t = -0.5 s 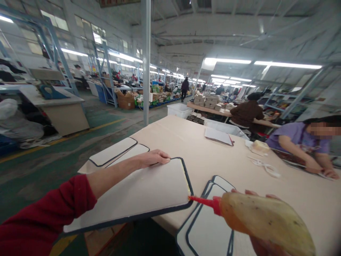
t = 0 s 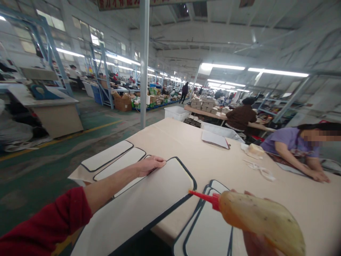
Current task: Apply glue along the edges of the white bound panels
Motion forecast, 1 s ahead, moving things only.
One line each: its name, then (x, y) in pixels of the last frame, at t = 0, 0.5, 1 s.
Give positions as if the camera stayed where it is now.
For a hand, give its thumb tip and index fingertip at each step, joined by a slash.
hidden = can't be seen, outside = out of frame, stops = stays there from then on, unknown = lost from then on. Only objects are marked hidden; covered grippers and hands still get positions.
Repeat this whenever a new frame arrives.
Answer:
glue squeeze bottle with red nozzle: (255, 217) (244, 202) (228, 196)
left hand: (172, 168)/(168, 168) (170, 165)/(164, 165) (167, 160)/(160, 162)
right hand: (256, 223)/(265, 202) (243, 207)/(253, 189) (225, 198)/(234, 182)

